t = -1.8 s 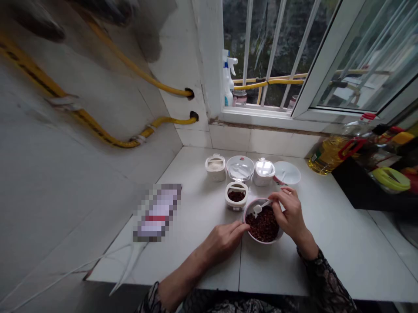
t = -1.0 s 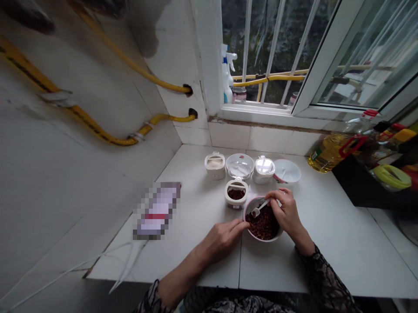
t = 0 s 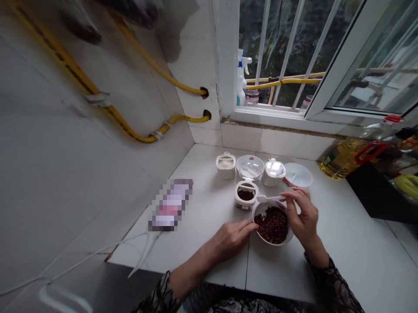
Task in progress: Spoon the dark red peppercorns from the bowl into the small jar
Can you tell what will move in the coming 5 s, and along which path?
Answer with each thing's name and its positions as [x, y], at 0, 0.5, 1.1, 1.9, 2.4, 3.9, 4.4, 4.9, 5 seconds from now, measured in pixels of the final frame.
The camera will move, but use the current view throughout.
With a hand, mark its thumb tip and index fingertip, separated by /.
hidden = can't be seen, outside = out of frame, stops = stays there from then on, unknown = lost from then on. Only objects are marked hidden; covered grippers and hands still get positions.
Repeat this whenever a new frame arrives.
small white plastic spoon: [270, 199] [268, 210] [267, 214] [267, 213] [264, 213] [270, 208] [259, 190] [270, 205] [269, 206]
left hand: [248, 231]/[257, 228] [248, 231]/[257, 228] [247, 232]/[257, 229] [245, 234]/[255, 230] [239, 234]/[249, 228] [244, 231]/[257, 228] stops
right hand: [288, 200]/[280, 197] [277, 205]/[270, 207] [277, 207]/[270, 210] [279, 205]/[272, 207] [275, 207]/[267, 207] [281, 201]/[278, 201] [274, 192]/[268, 191] [282, 198]/[276, 200] [278, 200]/[272, 202]

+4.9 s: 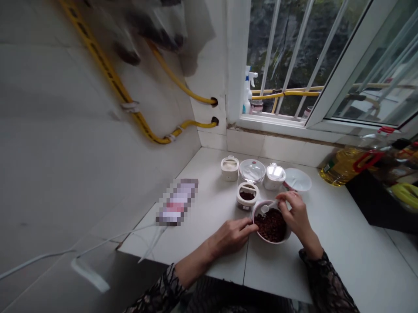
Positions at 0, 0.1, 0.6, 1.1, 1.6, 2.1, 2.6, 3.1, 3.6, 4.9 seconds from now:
small white plastic spoon: [270, 206] [269, 207] [268, 210] [269, 209] [271, 212] [272, 212] [271, 208] [265, 195] [268, 211] [268, 213]
right hand: [282, 200]/[276, 202] [278, 202]/[272, 204] [277, 204]/[271, 206] [280, 202]/[275, 204] [280, 203]/[275, 206] [281, 203]/[276, 205] [282, 199]/[278, 201] [280, 199]/[271, 197] [275, 204]/[269, 208] [279, 203]/[272, 206]

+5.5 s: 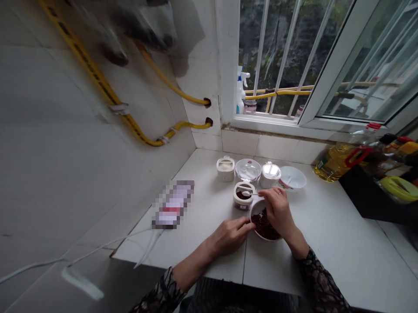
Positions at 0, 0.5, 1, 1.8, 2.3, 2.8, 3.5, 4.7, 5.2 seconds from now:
small white plastic spoon: [255, 195] [265, 207] [265, 209] [265, 195] [263, 210] [266, 209] [258, 190] [264, 209] [265, 210]
right hand: [267, 196]/[258, 195] [273, 202]/[267, 205] [275, 201]/[269, 203] [280, 195]/[272, 194] [271, 202]/[265, 206] [276, 200]/[271, 203] [271, 193]/[265, 190] [274, 202]/[268, 204] [276, 201]/[269, 204]

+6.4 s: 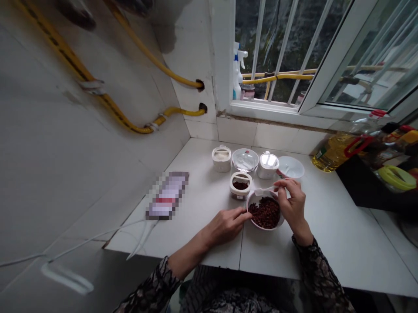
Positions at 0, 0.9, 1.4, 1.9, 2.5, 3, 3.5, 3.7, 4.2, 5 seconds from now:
small white plastic spoon: [266, 190] [263, 199] [254, 182] [265, 193] [264, 200] stops
right hand: [280, 186]/[272, 186] [274, 191]/[267, 194] [267, 184]/[261, 182] [277, 188]/[271, 191] stops

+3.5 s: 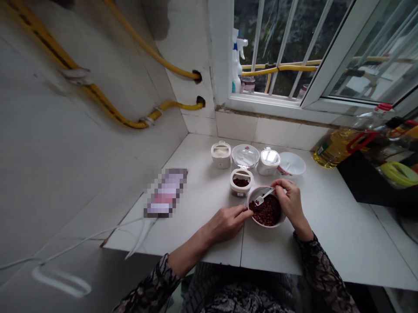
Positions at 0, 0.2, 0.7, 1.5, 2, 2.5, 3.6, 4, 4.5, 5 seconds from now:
small white plastic spoon: [265, 195] [266, 195] [266, 196] [266, 195] [252, 180] [263, 191] [260, 199] [263, 197] [259, 176] [266, 192]
right hand: [277, 187]/[271, 189] [278, 187]/[272, 190] [277, 187]/[271, 190] [278, 186]/[272, 189] [266, 180]/[258, 180] [275, 186]/[270, 189] [269, 190]/[263, 194] [275, 188]/[268, 190] [275, 175]/[269, 174] [278, 184]/[272, 187]

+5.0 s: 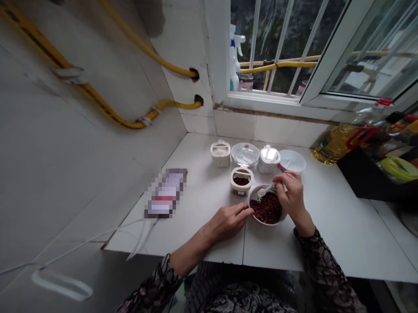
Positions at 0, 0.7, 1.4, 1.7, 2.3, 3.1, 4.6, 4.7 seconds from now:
small white plastic spoon: [266, 190] [265, 193] [262, 194] [264, 194] [249, 179] [264, 194] stops
right hand: [278, 181]/[272, 185] [277, 185]/[272, 188] [271, 185]/[264, 189] [274, 184]/[269, 187] [264, 182]/[254, 182] [274, 185]/[268, 188] [269, 189]/[262, 192] [271, 186]/[265, 190]

